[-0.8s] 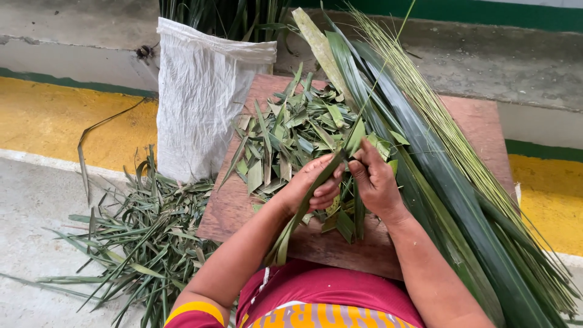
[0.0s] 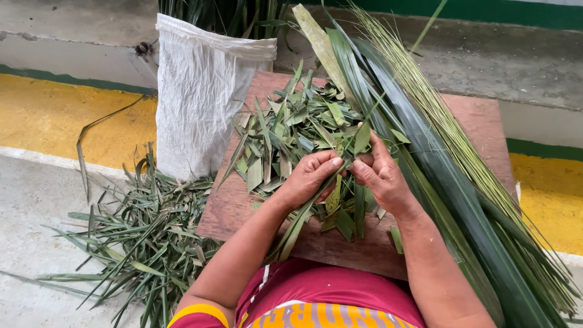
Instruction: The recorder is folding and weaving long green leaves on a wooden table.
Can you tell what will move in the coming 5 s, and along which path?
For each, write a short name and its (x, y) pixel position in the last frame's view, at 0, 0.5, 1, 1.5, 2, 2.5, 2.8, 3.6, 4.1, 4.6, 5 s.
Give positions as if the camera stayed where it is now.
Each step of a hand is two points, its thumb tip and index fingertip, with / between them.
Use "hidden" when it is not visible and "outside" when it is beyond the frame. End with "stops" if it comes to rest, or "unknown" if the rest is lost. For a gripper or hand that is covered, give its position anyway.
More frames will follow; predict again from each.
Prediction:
long green palm leaf with thin midrib: (346, 162) (346, 160) (366, 154) (355, 163) (358, 166) (354, 167) (352, 164) (357, 156) (353, 157) (342, 156) (347, 155)
small dark knife: hidden hidden hidden hidden (393, 150) (392, 148) (380, 149) (387, 148) (384, 156) (378, 159) (384, 167)
left hand: (337, 159)/(341, 174) (344, 166)/(343, 163) (347, 175)/(338, 178) (348, 167)/(347, 179) (355, 181)/(360, 166) (347, 169)/(353, 172) (347, 169)/(348, 172) (349, 177)/(349, 161) (358, 191)/(352, 159) (332, 171)/(344, 164) (338, 181)/(346, 181)
right hand: (358, 163)/(362, 126) (352, 159)/(353, 149) (398, 132)/(395, 132) (380, 146)/(379, 126) (373, 146)/(368, 146) (378, 144)/(369, 143) (366, 150)/(361, 154) (381, 148)/(368, 157) (362, 156)/(359, 156) (357, 162)/(355, 166) (364, 160)/(362, 162)

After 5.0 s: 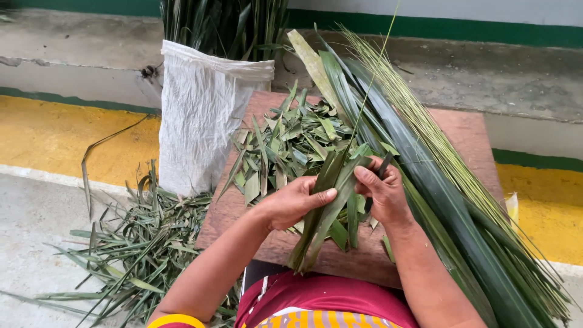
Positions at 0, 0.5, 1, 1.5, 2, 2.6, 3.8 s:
long green palm leaf with thin midrib: (342, 166) (302, 172) (244, 174) (269, 225) (335, 161) (345, 160) (347, 168)
small dark knife: (378, 178) (371, 177) (367, 169) (363, 176) (361, 199) hidden (341, 177)
left hand: (334, 191)/(342, 192) (298, 197)/(301, 199) (243, 197)/(248, 189) (263, 240)/(269, 241) (329, 175)/(336, 175) (335, 179)/(339, 189) (335, 189)/(337, 178)
right hand: (359, 171)/(357, 173) (372, 157)/(356, 151) (381, 148)/(354, 138) (369, 159)/(352, 144) (346, 173)/(340, 175) (361, 160)/(365, 140) (349, 182)/(351, 154)

